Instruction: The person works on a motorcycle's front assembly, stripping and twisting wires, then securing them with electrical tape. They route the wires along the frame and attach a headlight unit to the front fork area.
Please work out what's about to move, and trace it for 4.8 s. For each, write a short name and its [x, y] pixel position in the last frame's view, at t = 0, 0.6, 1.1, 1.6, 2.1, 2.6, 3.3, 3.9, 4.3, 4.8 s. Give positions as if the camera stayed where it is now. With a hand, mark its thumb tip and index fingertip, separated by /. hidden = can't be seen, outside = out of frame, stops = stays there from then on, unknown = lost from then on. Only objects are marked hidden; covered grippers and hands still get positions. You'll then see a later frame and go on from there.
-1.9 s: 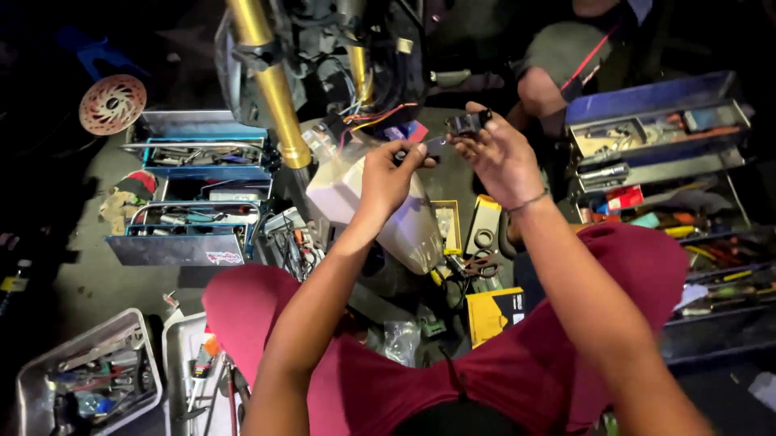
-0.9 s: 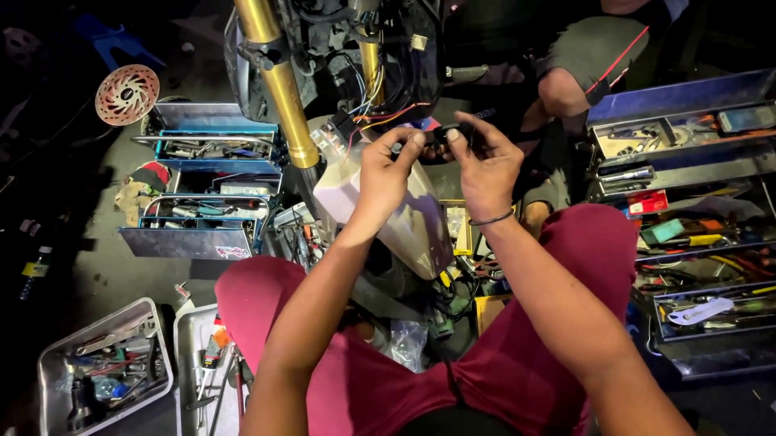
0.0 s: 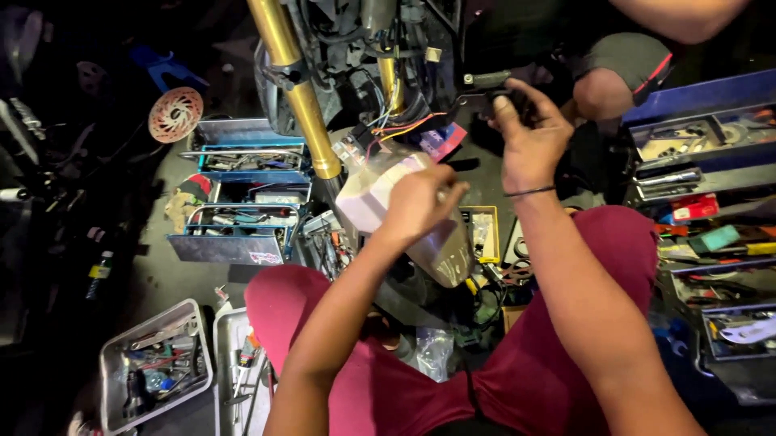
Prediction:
small black auxiliary light: [514, 104] [505, 12] outside outside outside outside outside outside outside outside
small flat metal bracket: [449, 85] [458, 13] [421, 5] [425, 2] outside hidden hidden hidden [421, 10] [419, 10]
left hand: [466, 186]/[453, 186] [463, 210]/[458, 216] [473, 208]/[461, 215] [477, 201]/[463, 207] [477, 202]/[464, 206] [481, 197]/[467, 202] [444, 82]/[414, 24] [442, 85]/[407, 28] [439, 86]/[402, 28] [444, 82]/[406, 27]
right hand: [497, 101]/[510, 84] [484, 5]/outside outside outside outside outside outside outside outside outside

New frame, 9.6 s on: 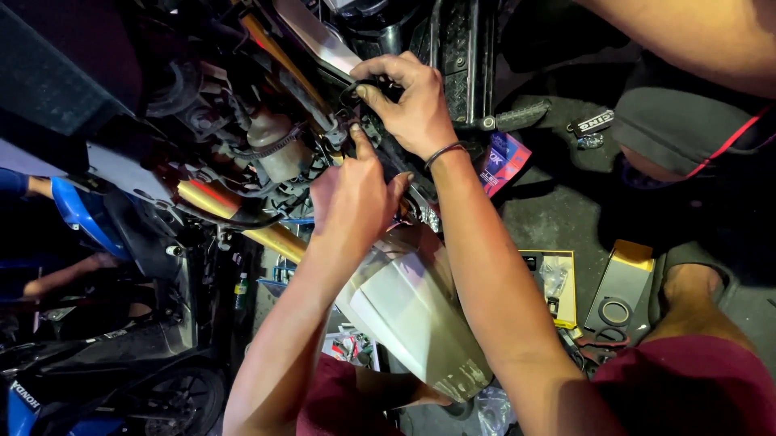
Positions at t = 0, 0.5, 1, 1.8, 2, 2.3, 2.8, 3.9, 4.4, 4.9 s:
small black auxiliary light: [378, 86] [380, 87] [385, 87] [394, 75] [394, 74] [390, 79] [386, 83] [381, 90] stops
small flat metal bracket: [347, 116] [348, 116] [355, 117] [360, 103] [361, 102] [359, 109] [357, 116] [356, 119] stops
left hand: [406, 174]/[349, 126] [406, 174]/[349, 123] [402, 180]/[353, 133] [402, 186]/[349, 144] [402, 186]/[347, 144] [400, 192]/[347, 149] [400, 192]/[346, 150] [405, 179]/[347, 127] stops
right hand: [365, 90]/[354, 76] [366, 91]/[356, 77] [372, 89]/[363, 76] [377, 72]/[377, 58] [378, 71]/[378, 57] [373, 77]/[373, 61] [367, 82]/[368, 67] [367, 92]/[358, 80] stops

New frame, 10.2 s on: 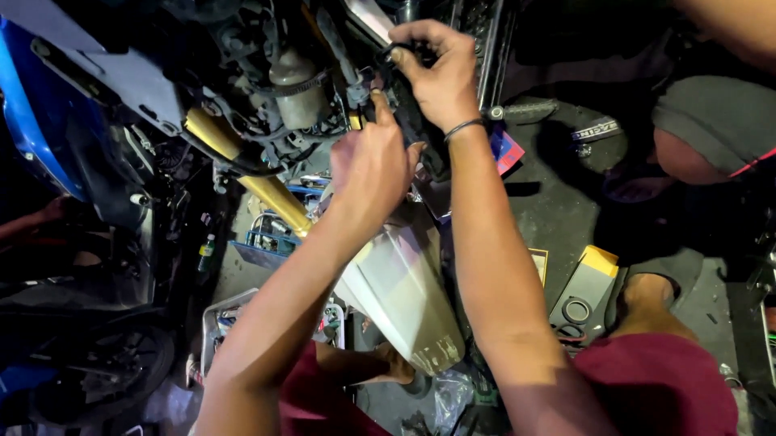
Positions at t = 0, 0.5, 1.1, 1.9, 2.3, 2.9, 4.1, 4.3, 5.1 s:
small black auxiliary light: [413, 53] [419, 156] [426, 290] [465, 386] [417, 410] [422, 399] [483, 338] [495, 326] [402, 373]
small flat metal bracket: hidden hidden [393, 309] [377, 374] [386, 395] [394, 378] [511, 273] [468, 303] [402, 353]
small silver bolt: hidden hidden hidden hidden hidden hidden [240, 401] [215, 375] hidden
left hand: [422, 148]/[370, 87] [421, 299]/[400, 259] [393, 334]/[395, 306] [367, 386]/[373, 376] [368, 388]/[377, 388] [362, 381]/[371, 382] [205, 375]/[224, 371] [184, 360]/[203, 357] [296, 376]/[305, 342]
right hand: [396, 50]/[394, 35] [483, 90]/[502, 80] [404, 286]/[399, 273] [459, 365]/[453, 344] [397, 401]/[397, 394] [403, 385]/[406, 386] [520, 265]/[526, 269] [472, 303]/[481, 300] [383, 372]/[387, 354]

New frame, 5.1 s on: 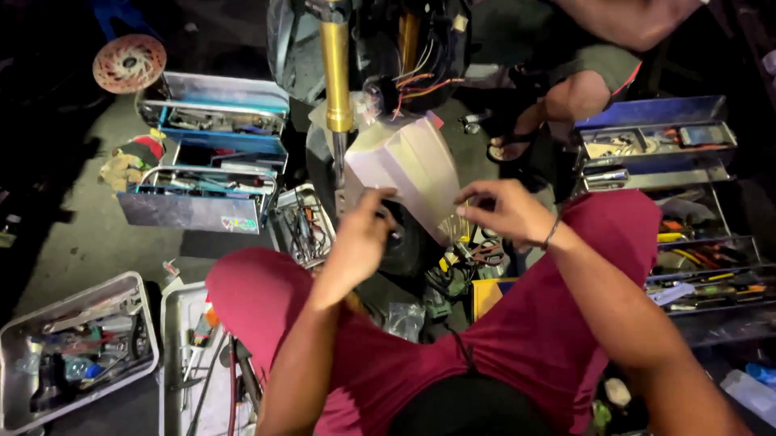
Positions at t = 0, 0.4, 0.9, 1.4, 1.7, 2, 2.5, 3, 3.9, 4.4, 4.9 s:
small black auxiliary light: [481, 206] [479, 211] [476, 217] [472, 224] [472, 223] [472, 223] [472, 222] [478, 219] [475, 223] [498, 205] [528, 184]
small flat metal bracket: [460, 209] [435, 235] [441, 224] [448, 225] [445, 226] [445, 223] [445, 220] [444, 218] [447, 227] [467, 205] [486, 186]
left hand: [381, 231]/[395, 192] [426, 244]/[425, 231] [435, 231]/[435, 223] [437, 229]/[437, 220] [435, 231]/[435, 223] [434, 232]/[434, 223] [430, 226]/[430, 218] [430, 224]/[427, 215] [434, 233]/[435, 224] [337, 200]/[334, 193] [246, 246]/[242, 254]
right hand: [464, 211]/[458, 202] [442, 233]/[438, 234] [448, 226]/[445, 235] [452, 237]/[448, 221] [449, 226]/[443, 231] [454, 227]/[449, 226] [450, 233]/[450, 212] [453, 227]/[454, 208] [451, 237]/[453, 220] [473, 214]/[475, 201] [502, 190]/[503, 183]

